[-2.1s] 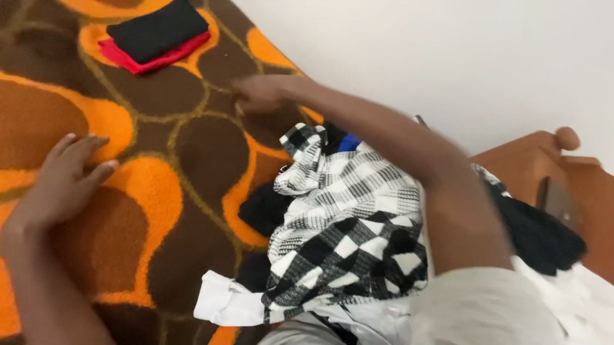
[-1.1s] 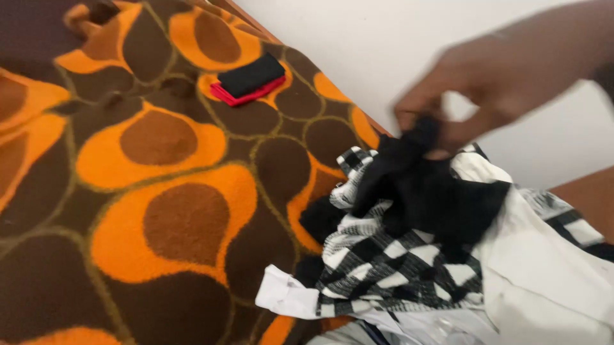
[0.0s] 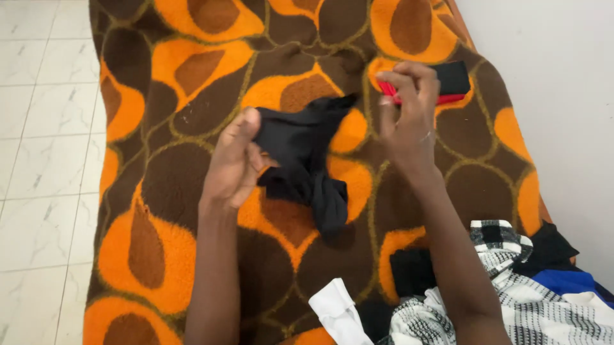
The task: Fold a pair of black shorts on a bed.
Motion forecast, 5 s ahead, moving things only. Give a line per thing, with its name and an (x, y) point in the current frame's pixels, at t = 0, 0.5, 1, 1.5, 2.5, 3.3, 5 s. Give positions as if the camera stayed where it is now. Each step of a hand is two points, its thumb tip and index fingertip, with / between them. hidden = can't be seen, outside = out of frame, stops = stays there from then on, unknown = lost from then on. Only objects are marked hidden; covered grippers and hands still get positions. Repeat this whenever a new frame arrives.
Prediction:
black shorts with red tag: (307, 158) (332, 200) (295, 203) (274, 160) (270, 127) (251, 281) (376, 232)
left hand: (251, 118)/(267, 119) (302, 142)/(300, 138) (60, 156)/(81, 159) (126, 99)/(92, 84) (262, 173)/(278, 161) (318, 162)/(320, 113) (241, 233)/(249, 232)
right hand: (380, 103)/(377, 84) (331, 148)/(337, 145) (574, 84)/(548, 107) (467, 55)/(466, 42) (370, 169)/(358, 156) (308, 185)/(319, 123) (574, 107)/(559, 92)

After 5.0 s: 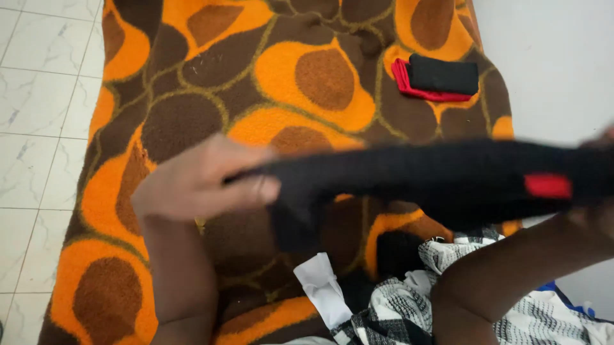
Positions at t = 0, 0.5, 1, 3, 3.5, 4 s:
black shorts with red tag: (422, 180) (419, 229) (415, 301) (329, 272) (300, 224) (294, 148)
left hand: (265, 185)/(269, 188) (262, 275)/(277, 273) (255, 268)/(274, 259) unknown

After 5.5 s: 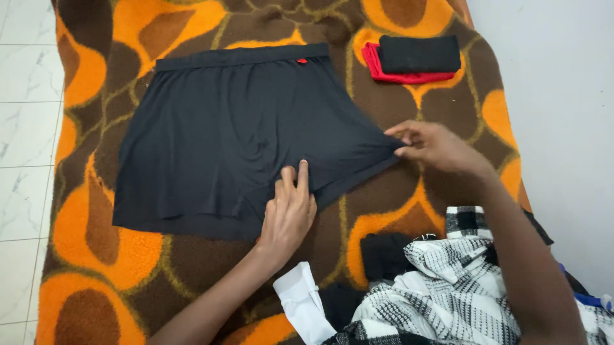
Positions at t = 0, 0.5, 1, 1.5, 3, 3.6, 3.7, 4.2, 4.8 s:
black shorts with red tag: (251, 139) (252, 137) (242, 139) (249, 136) (244, 131) (237, 137) (243, 135) (249, 127) (236, 127)
left hand: (309, 194)/(302, 163) (315, 197)/(313, 190) (196, 220)/(209, 193) (122, 213)/(129, 195) (99, 205)/(101, 198) (140, 79)/(148, 92) (165, 66)/(166, 88) (164, 49)/(166, 56) (154, 59)/(156, 54)
right hand: (397, 155)/(388, 134) (410, 150)/(402, 134) (328, 188)/(323, 173) (246, 219)/(229, 195) (264, 229)/(235, 212) (173, 244)/(150, 228) (151, 226)/(136, 209) (124, 214)/(111, 209) (114, 232)/(104, 229)

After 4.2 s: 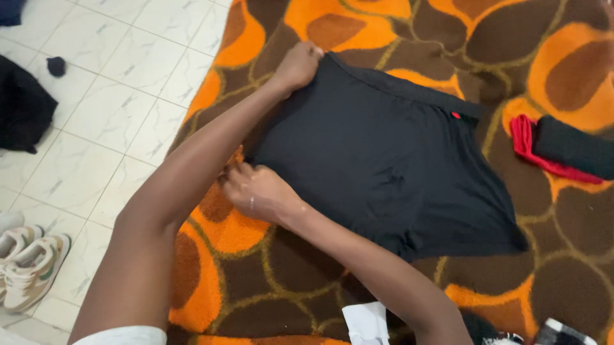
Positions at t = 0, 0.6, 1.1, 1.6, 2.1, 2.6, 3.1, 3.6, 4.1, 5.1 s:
black shorts with red tag: (384, 161) (365, 153) (375, 163) (382, 161) (384, 160) (380, 166) (385, 166) (371, 180) (361, 166) (366, 163)
left hand: (320, 50)/(316, 55) (311, 56)/(314, 52) (354, 130)/(360, 126) (375, 220)/(377, 212) (375, 251)/(377, 235) (345, 270)/(349, 254) (349, 275)/(347, 265) (448, 164)/(452, 157) (454, 115)/(455, 105) (486, 123)/(498, 103)
right hand: (238, 190)/(231, 182) (222, 202)/(215, 195) (408, 244)/(400, 230) (405, 230)/(404, 218) (411, 245)/(408, 235) (416, 269)/(408, 256) (422, 278)/(421, 269) (443, 270)/(449, 264) (499, 210)/(504, 230) (515, 214)/(514, 215)

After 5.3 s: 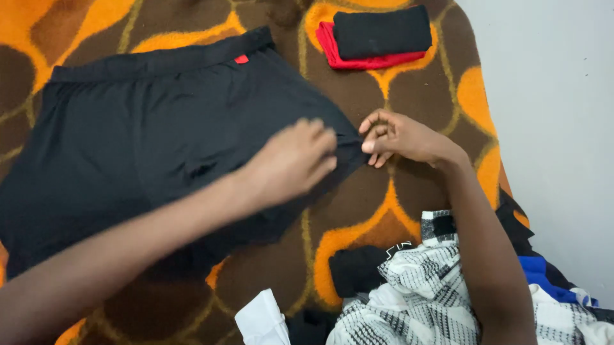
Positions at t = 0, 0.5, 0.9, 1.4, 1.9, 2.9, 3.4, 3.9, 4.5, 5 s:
black shorts with red tag: (178, 144) (183, 155) (184, 163) (185, 158) (193, 163) (199, 149) (185, 152) (185, 154) (179, 152) (185, 152)
left hand: (329, 160)/(322, 145) (270, 215)/(290, 189) (269, 221)/(286, 211) (264, 227)/(291, 205) (272, 235)/(291, 214) (288, 277)/(307, 252) (232, 250)/(227, 236) (219, 218)/(213, 200) (215, 215)/(209, 188) (13, 244)/outside
right hand: (364, 143)/(364, 135) (367, 156)/(364, 142) (374, 157)/(365, 146) (368, 145)/(365, 143) (383, 150)/(376, 142) (385, 152)/(383, 152) (261, 245)/(260, 227) (253, 225)/(242, 208) (246, 247)/(229, 209) (216, 280)/(193, 269)

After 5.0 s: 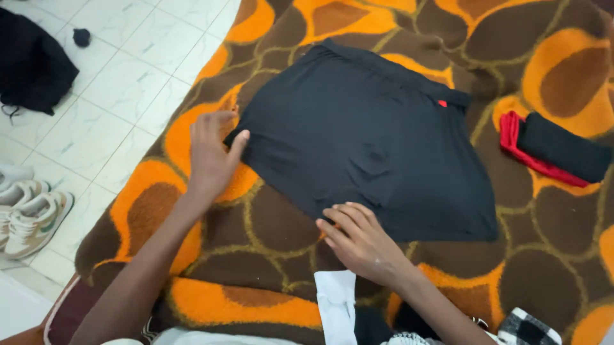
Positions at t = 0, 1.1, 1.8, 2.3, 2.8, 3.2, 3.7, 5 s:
black shorts with red tag: (369, 146) (365, 147) (404, 176) (410, 180) (407, 177) (412, 172) (423, 160) (349, 175)
left hand: (249, 136)/(238, 123) (309, 62)/(293, 73) (428, 66)/(436, 67) (452, 117)/(450, 117) (443, 106)/(448, 94) (449, 92)/(446, 84) (465, 71)/(460, 70) (307, 71)/(307, 65)
right hand: (328, 243)/(321, 224) (248, 140)/(247, 130) (442, 216)/(443, 198) (466, 225)/(471, 212) (504, 228)/(498, 214) (509, 222)/(502, 216) (481, 213)/(489, 212) (449, 171)/(454, 166)

